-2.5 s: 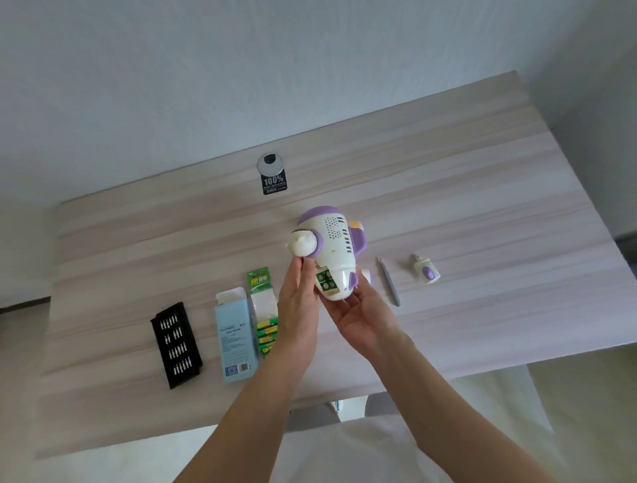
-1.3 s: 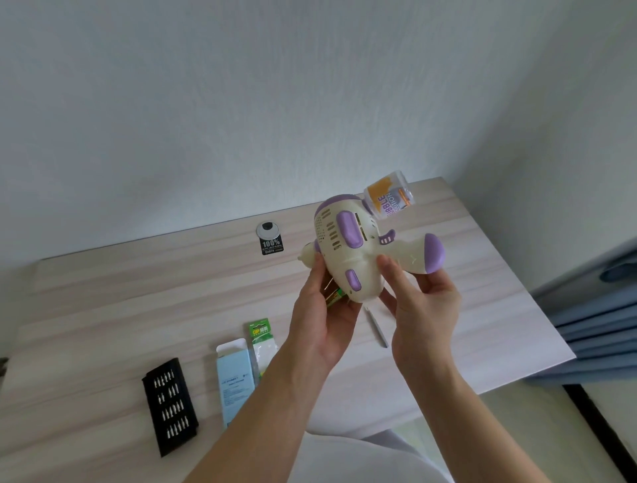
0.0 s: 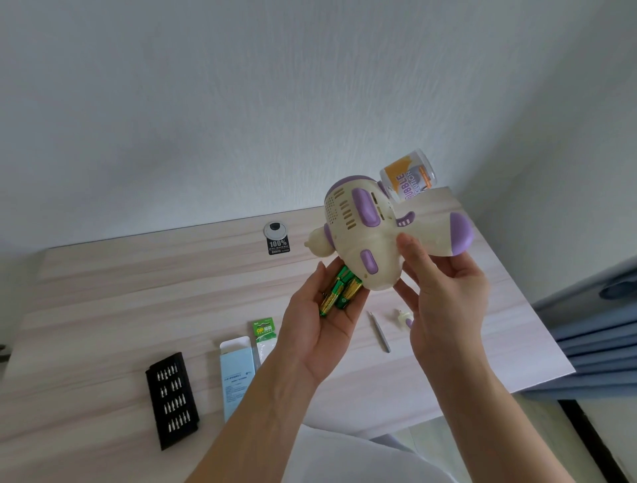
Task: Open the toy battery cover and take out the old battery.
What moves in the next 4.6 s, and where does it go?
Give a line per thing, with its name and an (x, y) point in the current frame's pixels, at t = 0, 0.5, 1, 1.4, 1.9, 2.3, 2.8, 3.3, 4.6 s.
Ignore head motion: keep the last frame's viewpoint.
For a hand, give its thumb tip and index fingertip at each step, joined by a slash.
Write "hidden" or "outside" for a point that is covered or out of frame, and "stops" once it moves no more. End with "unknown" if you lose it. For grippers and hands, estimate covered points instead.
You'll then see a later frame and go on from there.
white and purple toy bubble gun: (366, 229) (370, 225) (364, 214) (356, 230) (333, 272) (338, 289) (334, 302) (339, 297) (345, 299)
bunch of old green and gold batteries: (340, 290) (340, 289) (330, 289) (327, 295) (316, 315) (317, 329) (312, 340) (311, 327) (319, 355)
left hand: (328, 268)/(355, 260) (324, 271)/(350, 263) (313, 273)/(340, 263) (316, 278)/(341, 269) (313, 273)/(333, 266) (315, 286)/(329, 282) (310, 305)/(319, 302) (309, 310)/(321, 308) (320, 336)/(327, 333)
right hand: (403, 242)/(409, 232) (409, 241)/(413, 228) (408, 231)/(412, 217) (396, 246)/(401, 230) (382, 290)/(395, 268) (383, 318)/(396, 281) (375, 333)/(375, 300) (358, 339)/(361, 320) (358, 348)/(366, 316)

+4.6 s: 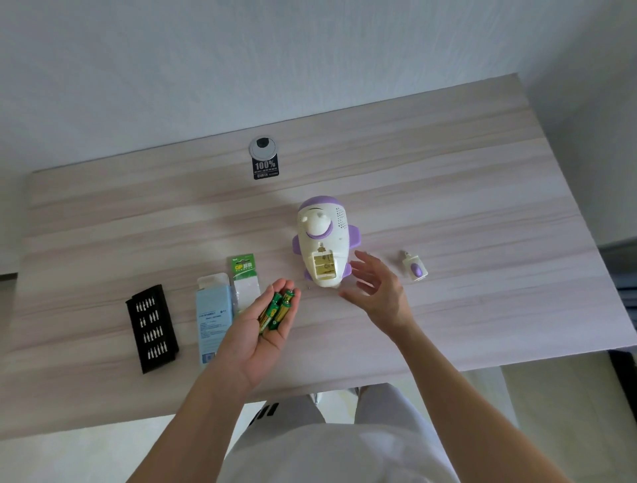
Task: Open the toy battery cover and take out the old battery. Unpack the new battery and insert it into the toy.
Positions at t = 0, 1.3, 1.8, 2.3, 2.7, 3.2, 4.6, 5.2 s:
bunch of old green and gold batteries: (276, 310) (160, 346) (88, 313) (87, 308) (176, 283) (202, 278) (174, 313) (177, 283)
light blue cardboard box: (214, 321) (214, 321) (214, 321) (214, 321) (214, 321) (204, 327) (193, 331) (193, 331)
left hand: (278, 288)/(291, 284) (147, 331)/(160, 306) (91, 303)/(92, 286) (89, 286)/(91, 279) (121, 290)/(118, 295) (202, 312)/(183, 313) (167, 297)/(174, 305) (177, 277)/(177, 276)
right hand: (341, 297)/(357, 258) (157, 346)/(173, 345) (65, 329)/(75, 323) (81, 309)/(79, 310) (175, 282)/(173, 281) (194, 288)/(197, 280) (195, 273)/(196, 277) (173, 288)/(176, 280)

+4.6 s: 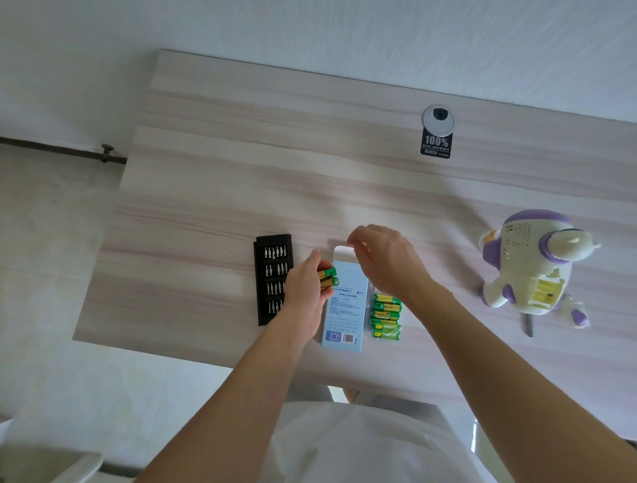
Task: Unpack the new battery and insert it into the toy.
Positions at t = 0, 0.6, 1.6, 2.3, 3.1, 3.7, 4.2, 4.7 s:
bunch of old green and gold batteries: (327, 278) (360, 251) (383, 241) (363, 249) (359, 247) hidden hidden hidden
light blue cardboard box: (345, 303) (345, 303) (345, 303) (347, 301) (347, 293) (340, 292) (336, 286) (326, 288)
left hand: (319, 257)/(332, 270) (358, 243)/(358, 242) (373, 241)/(376, 232) (342, 271)/(340, 257) (337, 262)/(335, 259) (332, 263)/(331, 241) (317, 260)/(307, 233) (284, 278)/(285, 277)
right hand: (359, 241)/(351, 244) (357, 255)/(364, 249) (380, 243)/(381, 240) (361, 253)/(355, 244) (351, 247)/(348, 244) (348, 251)/(344, 248) (343, 277)/(351, 264) (329, 275)/(343, 268)

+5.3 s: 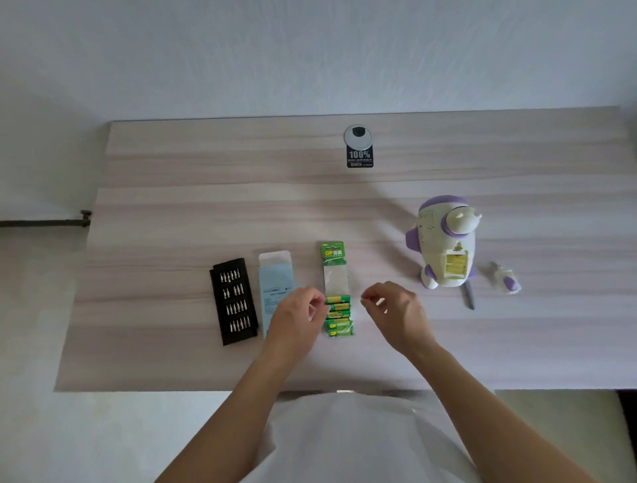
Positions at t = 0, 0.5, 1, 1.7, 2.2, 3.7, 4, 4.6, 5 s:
new green AA battery: (337, 299) (345, 298) (342, 287) (379, 275) (459, 305) (513, 274) (514, 271) (496, 269) (493, 256)
new green AA battery: (338, 307) (335, 306) (340, 305) (351, 273) (416, 291) (457, 280) (460, 270) (462, 261) (465, 254)
left hand: (326, 304)/(323, 305) (337, 308)/(335, 303) (333, 316)/(334, 303) (347, 281)/(351, 275) (409, 291)/(413, 273) (460, 280)/(460, 256) (465, 284)/(457, 257) (456, 270)/(454, 251) (459, 257)/(467, 242)
right hand: (367, 303)/(365, 303) (350, 300)/(347, 295) (344, 295)/(348, 290) (384, 291)/(387, 281) (476, 307)/(467, 284) (536, 279)/(520, 262) (531, 273)/(513, 267) (515, 267)/(501, 265) (501, 260)/(506, 250)

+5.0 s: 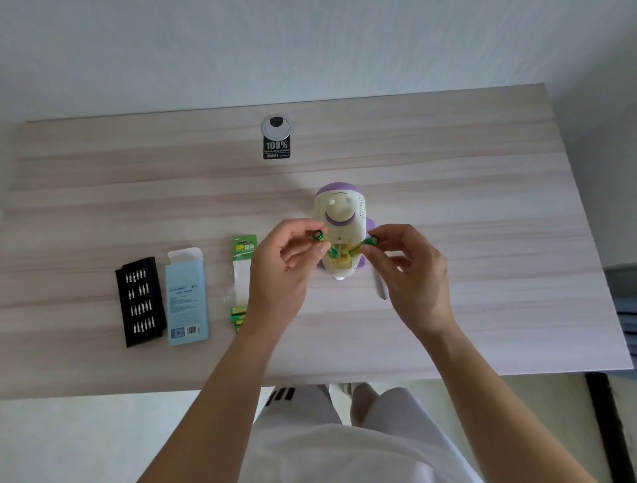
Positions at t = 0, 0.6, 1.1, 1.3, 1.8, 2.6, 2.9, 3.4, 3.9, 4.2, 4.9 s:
new green AA battery: (363, 245) (356, 252) (353, 249) (352, 248) (351, 250) stops
new green AA battery: (326, 244) (331, 254) (335, 248) stops
left hand: (324, 248)/(322, 232) (327, 252)/(331, 240) (330, 253)/(328, 239) (332, 253)/(329, 239) (334, 254)/(331, 245) (322, 259)/(317, 248) (280, 295)/(273, 285) (220, 326)/(216, 319) (232, 323)/(230, 310) stops
right hand: (365, 249)/(370, 238) (366, 257)/(365, 240) (360, 257)/(363, 245) (355, 254)/(359, 243) (352, 255)/(354, 245) (357, 262)/(360, 247) (347, 281)/(347, 266) (270, 322)/(267, 314) (244, 305)/(246, 300) (247, 308)/(249, 304) (256, 307)/(259, 303)

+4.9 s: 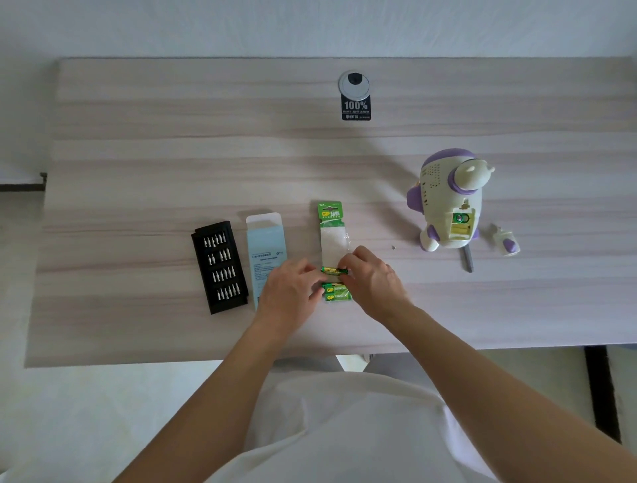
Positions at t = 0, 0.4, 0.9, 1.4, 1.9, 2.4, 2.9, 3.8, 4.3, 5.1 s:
new green AA battery: (335, 271) (339, 266) (356, 261) (472, 243) (559, 249) (531, 237) (508, 233) (485, 233) (482, 229) (471, 229)
new green AA battery: (329, 284) (332, 280) (322, 258) (436, 250) (530, 260) (488, 257) (466, 234) (473, 229) (475, 227) (460, 228)
left hand: (321, 293)/(322, 281) (317, 282)/(317, 275) (319, 250)/(329, 244) (436, 246)/(450, 234) (532, 255)/(542, 235) (487, 252)/(494, 238) (461, 232)/(465, 212) (470, 234)/(465, 221) (468, 231)/(467, 222) (451, 235)/(451, 220)
right hand: (345, 275)/(347, 271) (349, 271)/(350, 267) (367, 265)/(361, 254) (487, 248)/(494, 230) (568, 242)/(566, 223) (550, 231)/(531, 253) (519, 235)/(513, 220) (487, 238)/(491, 228) (490, 231)/(487, 221) (479, 234)/(480, 227)

